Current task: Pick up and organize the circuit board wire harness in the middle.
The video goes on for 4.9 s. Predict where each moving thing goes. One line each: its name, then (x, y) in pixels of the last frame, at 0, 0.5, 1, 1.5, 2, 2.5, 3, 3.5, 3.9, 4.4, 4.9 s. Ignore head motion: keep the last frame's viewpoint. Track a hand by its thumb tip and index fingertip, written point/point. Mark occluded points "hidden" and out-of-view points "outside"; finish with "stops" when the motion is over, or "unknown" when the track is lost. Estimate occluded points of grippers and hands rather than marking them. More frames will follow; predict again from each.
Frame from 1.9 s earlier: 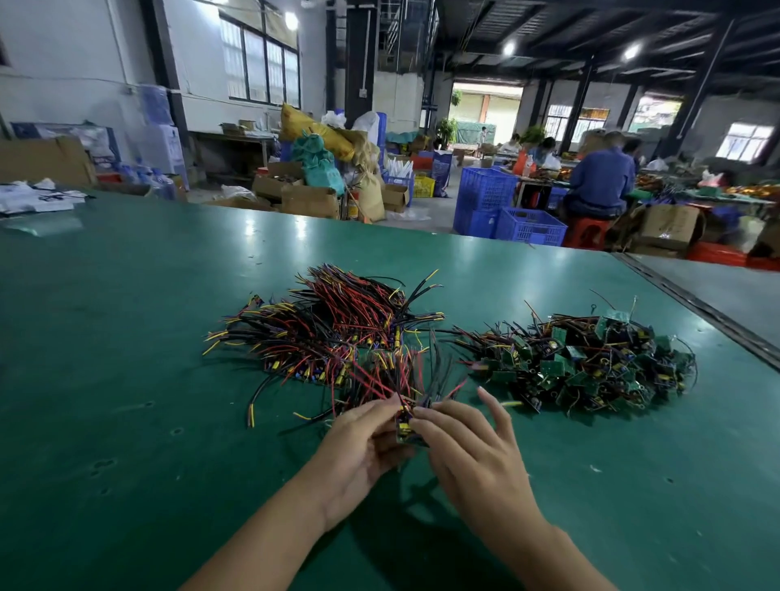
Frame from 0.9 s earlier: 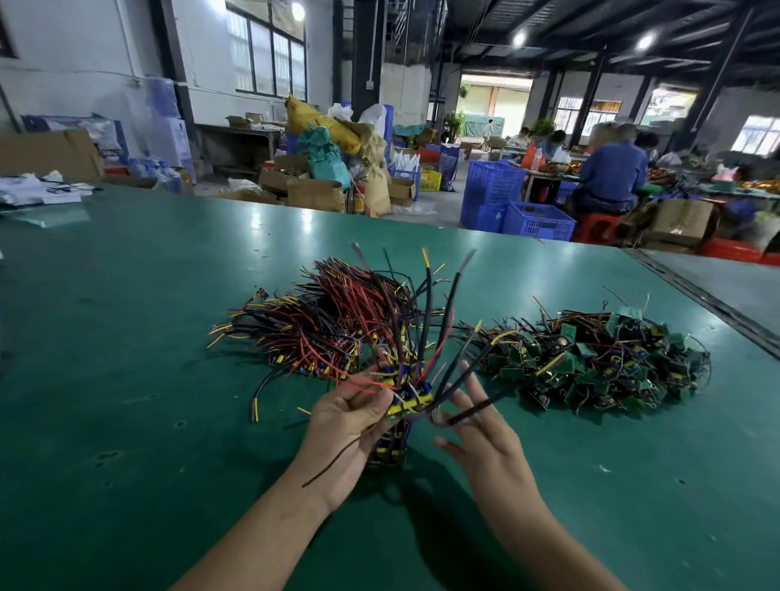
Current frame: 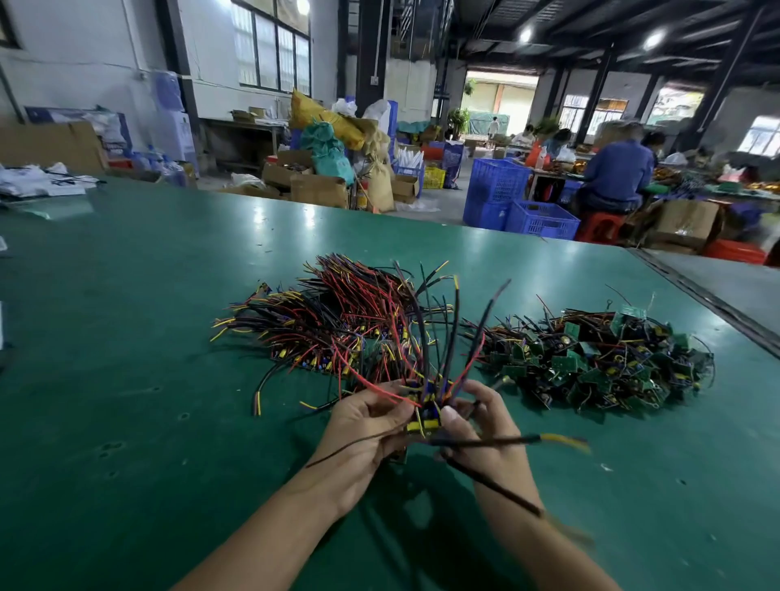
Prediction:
circuit board wire harness: (439, 417) (465, 427) (460, 435) (448, 440) (443, 438) (452, 425) (477, 399) (473, 406) (462, 412) (473, 407) (436, 413)
circuit board strip with wires: (422, 417) (441, 426) (437, 435) (426, 442) (421, 440) (419, 424) (351, 383) (328, 378) (334, 413) stops
left hand: (413, 408)/(418, 391) (440, 448)/(449, 413) (447, 418)/(468, 447) (424, 399)/(457, 447) (418, 391)/(437, 416) (411, 375)/(434, 417) (336, 350)/(353, 380) (305, 345)/(301, 404) (325, 379)/(272, 334) (455, 431)/(437, 423) (431, 395)/(423, 438)
right hand: (433, 411)/(450, 389) (450, 407)/(452, 419) (442, 407)/(452, 434) (428, 420)/(422, 424) (428, 413)/(421, 425) (454, 393)/(415, 411) (479, 400)/(472, 374) (473, 403)/(470, 377) (450, 421)/(458, 408) (473, 404)/(471, 416) (439, 408)/(440, 431)

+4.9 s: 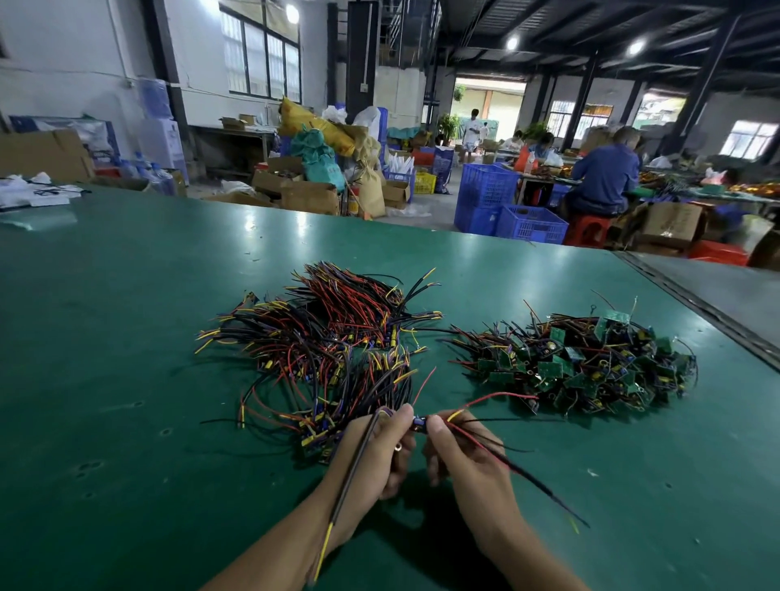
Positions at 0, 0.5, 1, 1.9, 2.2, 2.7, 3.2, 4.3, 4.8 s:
circuit board wire harness: (420, 424) (424, 432) (420, 437) (438, 436) (484, 424) (432, 430) (430, 454) hidden hidden
left hand: (416, 406)/(408, 449) (423, 412)/(398, 455) (417, 422)/(417, 461) (419, 411)/(422, 451) (386, 401)/(407, 400) (418, 447)/(425, 408) (419, 447)/(433, 449) unknown
right hand: (423, 419)/(425, 442) (431, 420)/(436, 450) (421, 421)/(434, 467) (456, 403)/(447, 399) (510, 380)/(478, 407) (423, 449)/(417, 432) (416, 461)/(425, 432) unknown

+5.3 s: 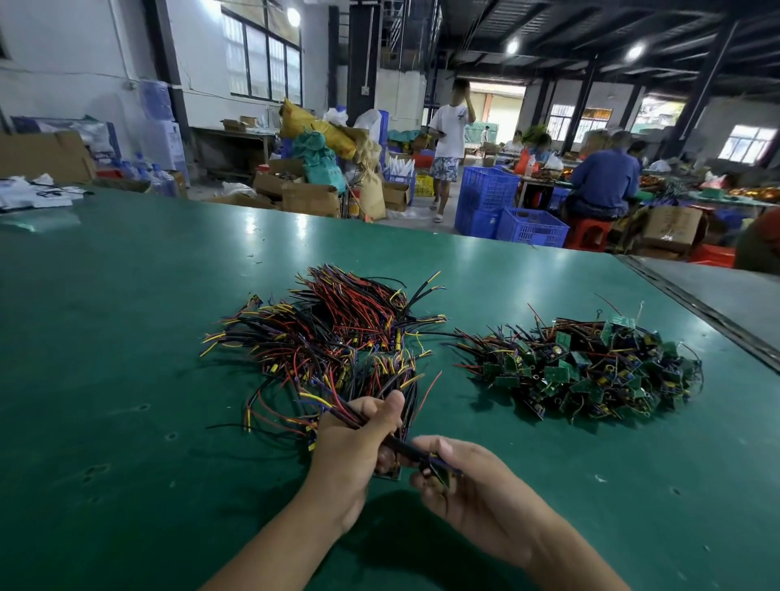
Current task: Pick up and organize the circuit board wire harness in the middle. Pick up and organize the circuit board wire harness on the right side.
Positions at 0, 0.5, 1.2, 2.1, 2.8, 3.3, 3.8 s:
circuit board wire harness: hidden (422, 458) (537, 312) hidden hidden hidden hidden
circuit board wire harness: hidden hidden hidden hidden (319, 394) (376, 415) (434, 405)
circuit board strip with wires: (313, 426) (313, 426) (313, 426) hidden (313, 391) (372, 414) (426, 407)

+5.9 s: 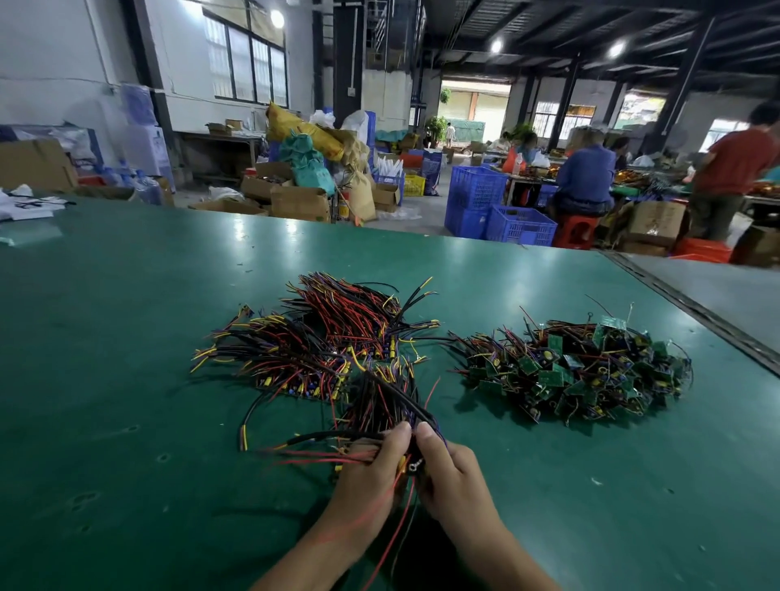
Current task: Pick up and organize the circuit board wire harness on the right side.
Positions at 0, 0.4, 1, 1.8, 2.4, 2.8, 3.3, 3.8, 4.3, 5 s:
circuit board wire harness: hidden hidden hidden (460, 425) (427, 426) (417, 440) (413, 446) (410, 449) (412, 451) (429, 450)

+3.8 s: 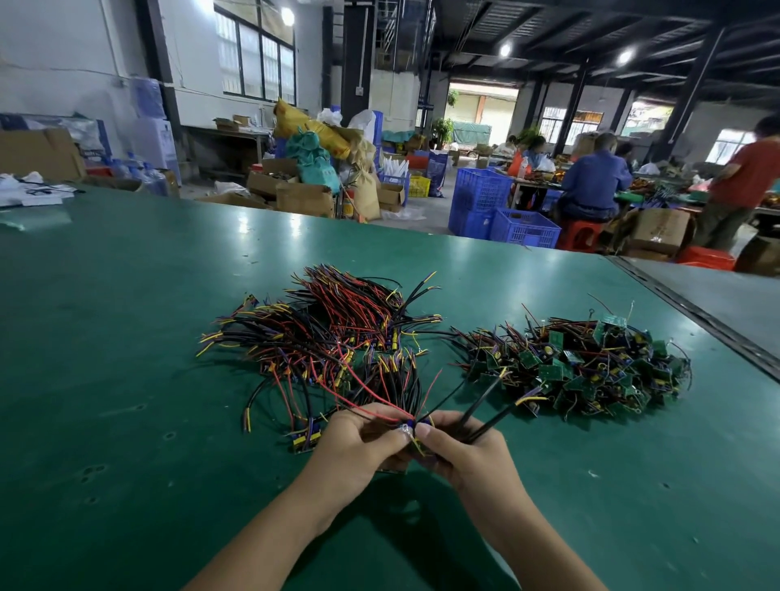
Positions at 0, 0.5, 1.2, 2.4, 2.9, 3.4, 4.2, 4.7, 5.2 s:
circuit board wire harness: (409, 431) (411, 434) (428, 433) (489, 435) (513, 417) (449, 440) (458, 432) (451, 428) (409, 460)
left hand: (406, 432)/(413, 424) (404, 436)/(410, 427) (404, 426)/(410, 418) (378, 444)/(378, 384) (378, 394)/(373, 426) (396, 442)/(386, 418) (375, 431)/(355, 440) (372, 391)/(372, 404) (374, 387)/(412, 422)
right hand: (417, 436)/(417, 429) (415, 435)/(416, 433) (432, 423)/(423, 405) (461, 421)/(463, 384) (501, 392)/(503, 378) (423, 444)/(421, 435) (443, 408)/(428, 437) (426, 415)/(412, 428) (379, 491)/(384, 478)

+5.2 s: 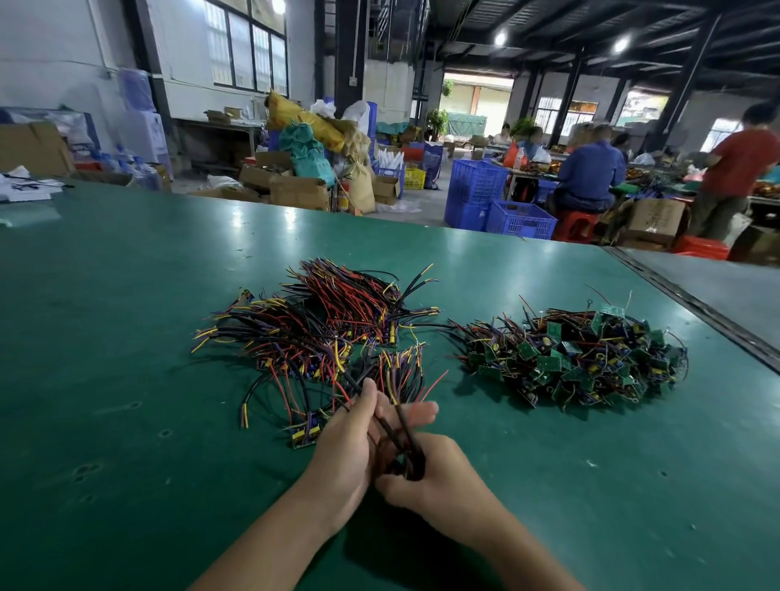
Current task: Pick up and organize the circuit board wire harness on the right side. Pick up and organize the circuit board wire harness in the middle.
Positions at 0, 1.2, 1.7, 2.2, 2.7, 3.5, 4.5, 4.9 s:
circuit board wire harness: (408, 453) (412, 459) (406, 471) (383, 435) (404, 416) (491, 343) stops
circuit board strip with wires: (305, 433) (305, 433) (305, 433) hidden hidden hidden (282, 404) (286, 396)
left hand: (372, 381)/(411, 416) (438, 431)/(448, 434) (376, 382)/(394, 439) (319, 357)/(349, 399) (336, 355)/(366, 368) (337, 378)/(326, 376) (337, 387)/(326, 382) (294, 396)/(279, 379)
right hand: (379, 485)/(383, 472) (387, 480)/(380, 461) (399, 466)/(375, 447) (387, 449)/(383, 423) (422, 418)/(407, 411) (493, 351)/(507, 347) (466, 365)/(453, 351) (465, 381)/(465, 366)

